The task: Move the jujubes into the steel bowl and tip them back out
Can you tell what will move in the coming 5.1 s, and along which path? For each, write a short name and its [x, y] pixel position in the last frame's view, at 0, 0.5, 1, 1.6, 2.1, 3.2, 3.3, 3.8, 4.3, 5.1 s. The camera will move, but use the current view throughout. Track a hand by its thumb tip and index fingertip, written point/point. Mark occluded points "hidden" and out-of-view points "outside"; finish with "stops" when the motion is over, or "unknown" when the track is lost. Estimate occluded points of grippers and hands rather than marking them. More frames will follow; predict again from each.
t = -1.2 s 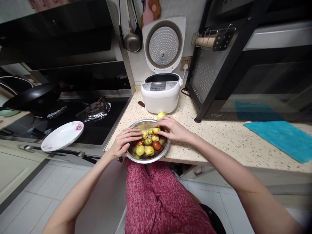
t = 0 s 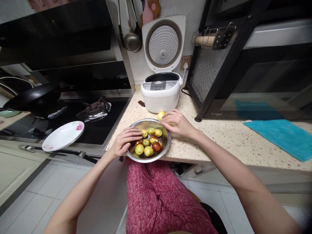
steel bowl: [148, 140] [148, 140] [148, 140] [159, 140] stops
large pale yellow jujube: [161, 116] [161, 116] [161, 116] [161, 116] [161, 116] [164, 116] [164, 117] [169, 115] [167, 131] [163, 140]
pale yellow jujube: hidden [167, 122] [168, 117] [156, 133] stops
red-brown jujube: [156, 147] [156, 147] [156, 147] [168, 144] stops
left hand: [130, 145]/[143, 139] [130, 145]/[142, 139] [131, 145]/[143, 138] [141, 157]/[151, 140] stops
right hand: [162, 124]/[159, 126] [166, 125]/[165, 121] [166, 123]/[167, 117] [157, 139]/[150, 129] [159, 129]/[152, 123] [168, 119]/[162, 116] [168, 119]/[161, 117] [168, 119]/[166, 114] [168, 143]/[161, 128] [168, 146]/[158, 133]

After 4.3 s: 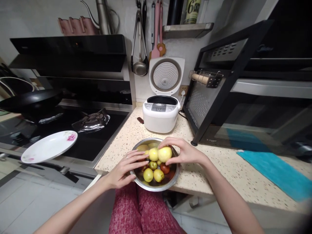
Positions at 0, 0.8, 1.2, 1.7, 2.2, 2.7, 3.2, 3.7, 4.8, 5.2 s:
steel bowl: [155, 165] [154, 164] [154, 164] [154, 163] [158, 155] [162, 151] [166, 148] [170, 146] [182, 143] [192, 148]
large pale yellow jujube: [165, 154] [160, 164] [160, 163] [160, 163] [151, 156] [143, 155] [144, 153] [143, 153] stops
pale yellow jujube: [154, 154] [153, 153] [154, 153] [153, 153] [156, 147] [151, 146] [151, 144] [150, 144] [150, 140] [150, 140]
red-brown jujube: [165, 168] [166, 170] [166, 171] [166, 170] [165, 168] [158, 165] [152, 161] [155, 164] [149, 156] [172, 156]
left hand: [135, 178]/[148, 164] [135, 178]/[148, 163] [135, 177]/[147, 162] [137, 176]/[144, 154] [145, 168]/[143, 140] [150, 164]/[150, 139] [152, 165]/[151, 139] [151, 167]/[151, 139] [151, 163]/[149, 138] [151, 163]/[149, 137]
right hand: [165, 167]/[159, 150] [165, 171]/[156, 155] [164, 145]/[163, 142] [170, 157]/[176, 165] unknown

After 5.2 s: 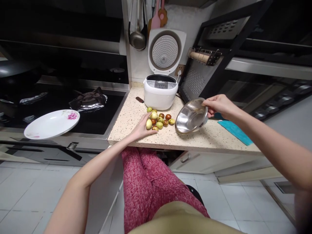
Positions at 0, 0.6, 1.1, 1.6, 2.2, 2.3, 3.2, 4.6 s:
steel bowl: [192, 117] [181, 137] [167, 141] [168, 140] stops
red-brown jujube: [168, 117] [168, 117] [168, 117] [177, 117] [162, 118] [162, 122] [164, 134] [166, 131]
left hand: [157, 132]/[154, 111] [157, 128]/[152, 110] [153, 125]/[158, 118] [150, 129]/[161, 131] [151, 130]/[160, 132] [151, 130]/[160, 133] [150, 131]/[160, 134] [152, 132]/[161, 135]
right hand: [197, 105]/[207, 108] [192, 126]/[201, 133] [178, 130]/[184, 133] [179, 119]/[175, 116] [163, 122]/[158, 117] [163, 128]/[157, 123] [164, 136]/[159, 137] [172, 125]/[167, 123]

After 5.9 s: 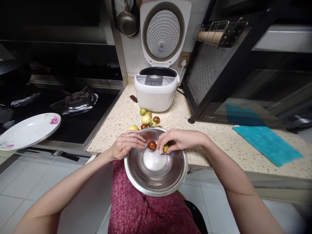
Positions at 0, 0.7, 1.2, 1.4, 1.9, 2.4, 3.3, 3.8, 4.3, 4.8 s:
half red, half yellow jujube: [166, 148] [148, 157] [150, 167] [147, 166] [144, 157] [147, 167] [146, 167] [145, 162] [146, 164] [146, 165]
brown mottled jujube: [156, 120] [156, 120] [156, 120] [157, 121] [160, 120] [162, 142] [161, 162] stops
green mottled jujube: [153, 124] [153, 124] [153, 124] [153, 124] [153, 124] [153, 124] [153, 124] [155, 124] [158, 124] [160, 119]
right hand: [165, 156]/[161, 157] [162, 121]/[155, 116] [160, 124]/[153, 119] [160, 125]/[154, 121] [162, 122]/[156, 119] [165, 148]/[155, 142] [160, 146]/[153, 146] [159, 127]/[149, 124] [160, 128]/[155, 124] [161, 125]/[158, 118]

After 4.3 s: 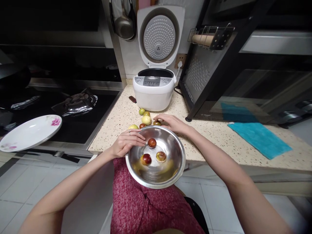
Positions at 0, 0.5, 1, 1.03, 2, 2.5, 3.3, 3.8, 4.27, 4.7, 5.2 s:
red-brown jujube: [152, 143] [152, 142] [152, 143] [151, 143] [149, 145] [150, 145] [150, 145] [150, 145] [150, 145] [150, 145] [148, 148]
green mottled jujube: [156, 123] [159, 118] [160, 141] [160, 142] [159, 147] [159, 147] [159, 147] [158, 147] [159, 147] stops
yellow-green jujube: [147, 114] [147, 114] [147, 114] [147, 114] [147, 114] [147, 114] [156, 116] [159, 113] [159, 126] [155, 136] [153, 141]
right hand: [159, 126]/[154, 123] [159, 124]/[157, 116] [162, 146]/[153, 145] [162, 147]/[153, 146] [158, 127]/[152, 127] [156, 120]/[146, 112] [157, 119]/[149, 113] [160, 117]/[155, 112] [155, 134]/[151, 127] [154, 141]/[147, 139] [155, 142]/[147, 143]

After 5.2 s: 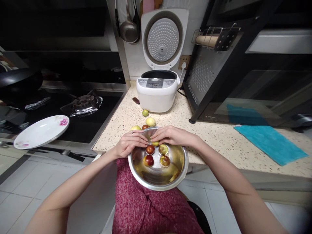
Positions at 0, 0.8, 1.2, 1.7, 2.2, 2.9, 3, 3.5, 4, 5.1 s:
steel bowl: [158, 159] [159, 158] [159, 158] [158, 159] [157, 159] [158, 159] [158, 158] [158, 158] [159, 159] [180, 157]
red-brown jujube: [150, 150] [150, 150] [150, 150] [148, 151] [147, 150] [148, 150] [148, 149] [148, 151] [149, 152] [166, 155]
half red, half yellow jujube: [149, 161] [149, 160] [149, 160] [147, 162] [146, 162] [147, 161] [147, 160] [149, 163] [150, 163] [174, 165]
brown mottled jujube: [165, 161] [165, 161] [164, 161] [162, 162] [162, 162] [163, 161] [164, 161] [163, 162] [165, 162] [185, 158]
green mottled jujube: [163, 150] [162, 150] [162, 149] [159, 151] [159, 150] [160, 149] [160, 149] [160, 151] [161, 151] [177, 149]
yellow-green jujube: [155, 143] [155, 142] [155, 142] [151, 143] [151, 143] [152, 142] [153, 142] [151, 143] [152, 144] [165, 146]
small green jujube: [145, 113] [145, 113] [145, 113] [145, 113] [148, 120] [155, 135] [158, 138] [161, 142] [162, 142] [173, 140]
small red jujube: [145, 127] [145, 127] [145, 127] [145, 127] [145, 127] [145, 127] [145, 127] [145, 127] [145, 127] [146, 137]
left hand: [135, 146]/[150, 148] [138, 127]/[143, 126] [138, 127]/[142, 124] [132, 142]/[148, 140] [133, 144]/[149, 144] [133, 145]/[149, 147] [133, 146]/[149, 147] [133, 146]/[149, 148] [137, 150]/[154, 147] [148, 142]/[151, 133]
right hand: [158, 143]/[149, 144] [155, 138]/[151, 140] [156, 131]/[152, 131] [151, 115]/[144, 113] [143, 117]/[143, 118] [159, 139]/[151, 134] [160, 143]/[152, 138] [163, 141]/[161, 144] [160, 134]/[155, 130] [166, 131]/[159, 130]

